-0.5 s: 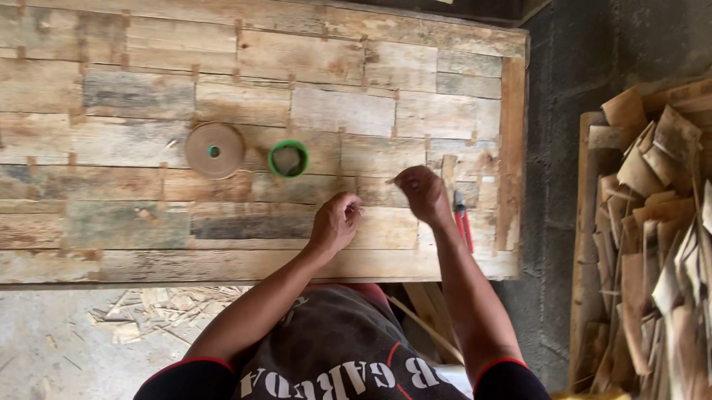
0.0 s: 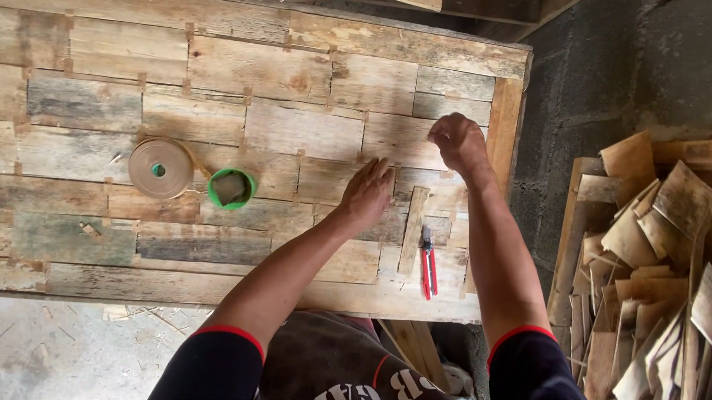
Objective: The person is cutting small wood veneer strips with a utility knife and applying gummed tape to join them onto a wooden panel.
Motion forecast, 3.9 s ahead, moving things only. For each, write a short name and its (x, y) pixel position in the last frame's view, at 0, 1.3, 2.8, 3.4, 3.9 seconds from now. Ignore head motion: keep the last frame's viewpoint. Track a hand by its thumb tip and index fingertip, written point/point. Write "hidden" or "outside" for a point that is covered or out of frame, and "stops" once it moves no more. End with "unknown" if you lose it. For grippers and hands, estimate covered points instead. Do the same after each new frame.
small piece of brown gummed tape: (431, 138) (401, 116) hidden (419, 111) (419, 111)
left hand: (387, 199)/(386, 171) (403, 176)/(397, 138) (373, 162)/(389, 123) (326, 241)/(329, 225) (255, 298)/(258, 281)
right hand: (431, 134)/(431, 137) (399, 119)/(409, 118) (399, 138)/(412, 112) (417, 242)/(429, 244) (425, 260)/(427, 270)

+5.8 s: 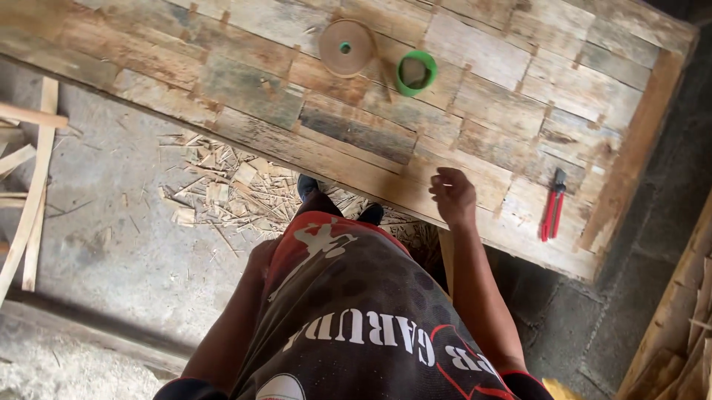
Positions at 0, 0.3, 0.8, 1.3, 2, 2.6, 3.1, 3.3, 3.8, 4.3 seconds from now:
curled scrap of brown gummed tape: (270, 87) (270, 87) (270, 87) (269, 87) (268, 88) (330, 80) (394, 89) (417, 86) (430, 75) (429, 78)
left hand: (284, 247)/(285, 236) (267, 228)/(265, 226) (222, 122)/(222, 117) (205, 109)/(207, 106) (255, 81)/(260, 86) (315, 63)/(319, 67) (387, 75)/(384, 81) (410, 74)/(407, 80) (426, 59)/(418, 63) (434, 66)/(412, 61)
right hand: (436, 180)/(440, 172) (387, 167)/(386, 170) (279, 115)/(271, 96) (258, 88)/(261, 84) (238, 70)/(238, 63) (335, 74)/(328, 68) (397, 86)/(398, 86) (420, 82)/(423, 80) (441, 75)/(452, 71) (443, 81)/(453, 73)

